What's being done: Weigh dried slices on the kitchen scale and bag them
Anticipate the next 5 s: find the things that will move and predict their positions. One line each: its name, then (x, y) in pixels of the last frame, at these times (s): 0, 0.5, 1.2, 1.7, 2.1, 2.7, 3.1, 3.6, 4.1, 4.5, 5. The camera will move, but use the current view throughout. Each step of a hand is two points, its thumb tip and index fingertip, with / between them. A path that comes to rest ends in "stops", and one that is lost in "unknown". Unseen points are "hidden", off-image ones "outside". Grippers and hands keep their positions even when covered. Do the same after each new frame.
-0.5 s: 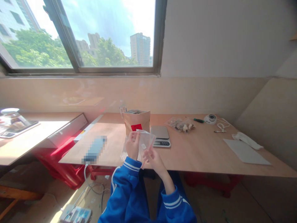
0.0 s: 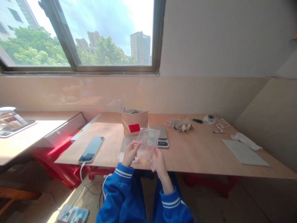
clear zip bag with dark slices: (147, 145) (136, 144) (133, 146) (135, 145) (124, 143) stops
clear zip bag with brown slices: (178, 126) (178, 126) (178, 126) (179, 125) (184, 121) (149, 139) (138, 141) (136, 140) (137, 139) (138, 142) (136, 140)
left hand: (142, 143)/(141, 146) (128, 142)/(128, 144) (135, 151)/(137, 143) (140, 151)/(139, 142) (135, 141)/(134, 133) (146, 136)/(145, 139) (138, 136)/(139, 137) (139, 138)/(140, 142) (139, 139)/(139, 144) (139, 140)/(140, 147) (138, 138)/(138, 145)
right hand: (152, 147)/(148, 149) (167, 146)/(163, 148) (176, 133)/(175, 128) (178, 129)/(177, 130) (191, 118)/(191, 117) (156, 127)/(156, 126) (139, 141)/(139, 141) (140, 140)/(136, 142) (139, 140)/(138, 143) (143, 137)/(142, 140) (139, 140)/(137, 142)

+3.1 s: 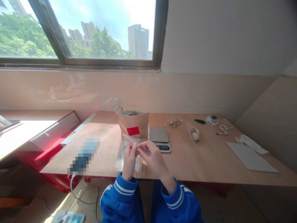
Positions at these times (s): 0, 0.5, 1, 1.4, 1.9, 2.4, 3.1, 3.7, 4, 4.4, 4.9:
clear zip bag with brown slices: (137, 151) (135, 150) (136, 149) (137, 153) (135, 151) (136, 147) (141, 152) (145, 152) (147, 144) (137, 147) (134, 146)
left hand: (137, 143)/(138, 143) (139, 146)/(139, 150) (139, 146)/(139, 152) (139, 149)/(140, 156) (137, 146)/(137, 153) (138, 146)/(139, 151) (144, 152)/(144, 158) (141, 156)/(140, 164) (132, 147)/(137, 146) unknown
right hand: (139, 149)/(138, 149) (140, 148)/(135, 150) (139, 148)/(138, 152) (143, 145)/(142, 148) (139, 148)/(137, 150) (138, 150)/(138, 152) (144, 150)/(148, 153) (154, 138)/(155, 142) (159, 131)/(159, 136) (146, 138)/(148, 137) unknown

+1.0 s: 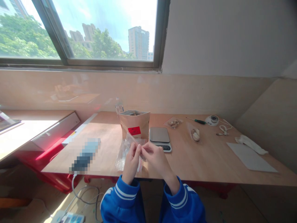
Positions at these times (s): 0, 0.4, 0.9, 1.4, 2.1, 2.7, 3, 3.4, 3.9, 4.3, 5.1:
clear zip bag with brown slices: (138, 148) (140, 152) (138, 149) (139, 146) (144, 151) (147, 151) (150, 142) (140, 146) (136, 146) (134, 146) (133, 149)
left hand: (140, 146)/(141, 152) (141, 148)/(142, 155) (139, 146)/(139, 153) (140, 145)/(141, 151) (145, 152)/(146, 158) (143, 155)/(142, 164) (134, 147)/(139, 146) unknown
right hand: (141, 148)/(140, 151) (145, 145)/(144, 148) (141, 147)/(139, 150) (139, 149)/(140, 152) (146, 150)/(149, 153) (156, 138)/(156, 142) (161, 131)/(160, 136) (148, 138)/(149, 137) unknown

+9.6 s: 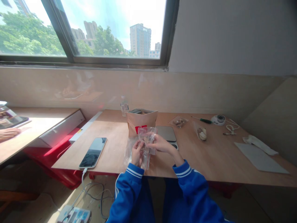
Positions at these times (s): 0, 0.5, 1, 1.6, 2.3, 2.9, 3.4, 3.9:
clear zip bag with brown slices: (146, 141) (143, 141) (142, 140) (141, 141) (139, 142) stops
tan dried slice: hidden hidden (149, 135) (152, 124) (147, 108) hidden hidden hidden
left hand: (143, 142)/(142, 141) (142, 141)/(141, 138) (142, 142)/(141, 139) (141, 141)/(139, 139) (139, 141)/(138, 139) (138, 141)/(138, 137) (138, 140)/(141, 136) (138, 142)/(137, 137)
right hand: (146, 146)/(143, 136) (148, 139)/(150, 136) (148, 136)/(150, 135) (152, 122)/(153, 120) (148, 107)/(146, 107) (150, 130)/(144, 130) (142, 144)/(140, 135) (142, 142)/(141, 136)

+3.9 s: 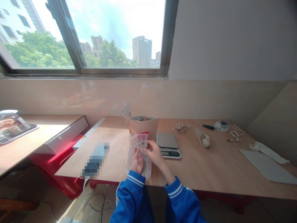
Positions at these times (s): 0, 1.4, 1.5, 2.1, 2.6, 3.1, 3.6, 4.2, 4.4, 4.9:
dark-edged dried slice: hidden (146, 144) (145, 144) (144, 144) (150, 148) (151, 141) (143, 120) hidden hidden hidden
right hand: (144, 148)/(143, 142) (146, 146)/(144, 143) (146, 146)/(144, 144) (147, 146)/(144, 147) (150, 149)/(147, 151) (155, 140)/(153, 141) (145, 118)/(142, 120) (141, 147)/(140, 144) (142, 150)/(140, 145) (148, 136)/(146, 136)

